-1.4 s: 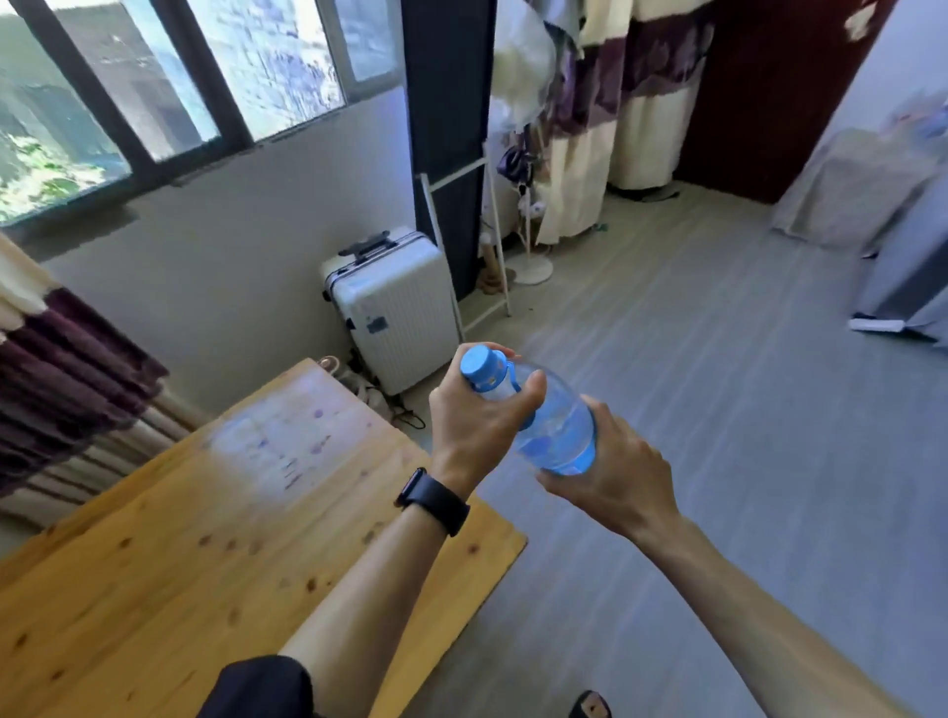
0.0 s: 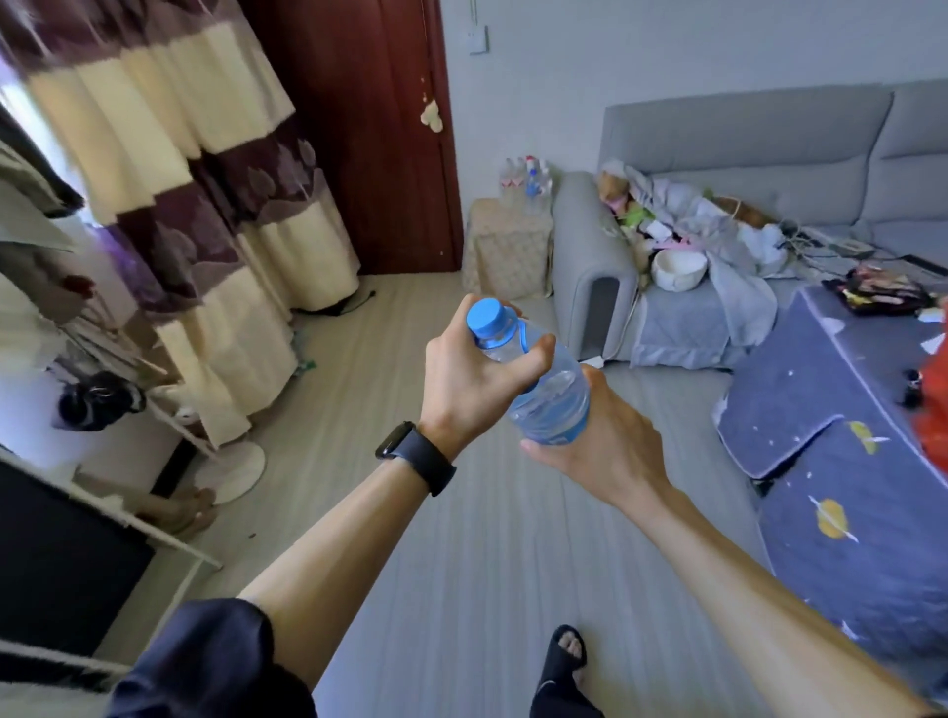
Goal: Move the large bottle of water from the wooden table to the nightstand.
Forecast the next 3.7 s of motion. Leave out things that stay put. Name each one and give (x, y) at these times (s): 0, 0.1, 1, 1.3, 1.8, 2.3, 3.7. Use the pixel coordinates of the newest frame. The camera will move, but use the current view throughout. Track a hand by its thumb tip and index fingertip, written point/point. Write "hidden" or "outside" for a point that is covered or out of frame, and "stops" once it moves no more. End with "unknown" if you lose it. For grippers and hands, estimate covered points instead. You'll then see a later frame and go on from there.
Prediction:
large water bottle with blue cap: (539, 385) (546, 335) (501, 137) (500, 121) (504, 113) (507, 122) (513, 160)
left hand: (544, 335)/(512, 323) (551, 285)/(523, 277) (503, 106)/(489, 104) (500, 94)/(489, 93) (503, 91)/(494, 93) (506, 105)/(499, 109) (521, 160)/(511, 158)
right hand: (524, 440)/(561, 387) (530, 386)/(565, 340) (495, 166)/(512, 153) (494, 145)/(510, 134) (500, 130)/(511, 123) (501, 133)/(510, 130) (526, 171)/(532, 167)

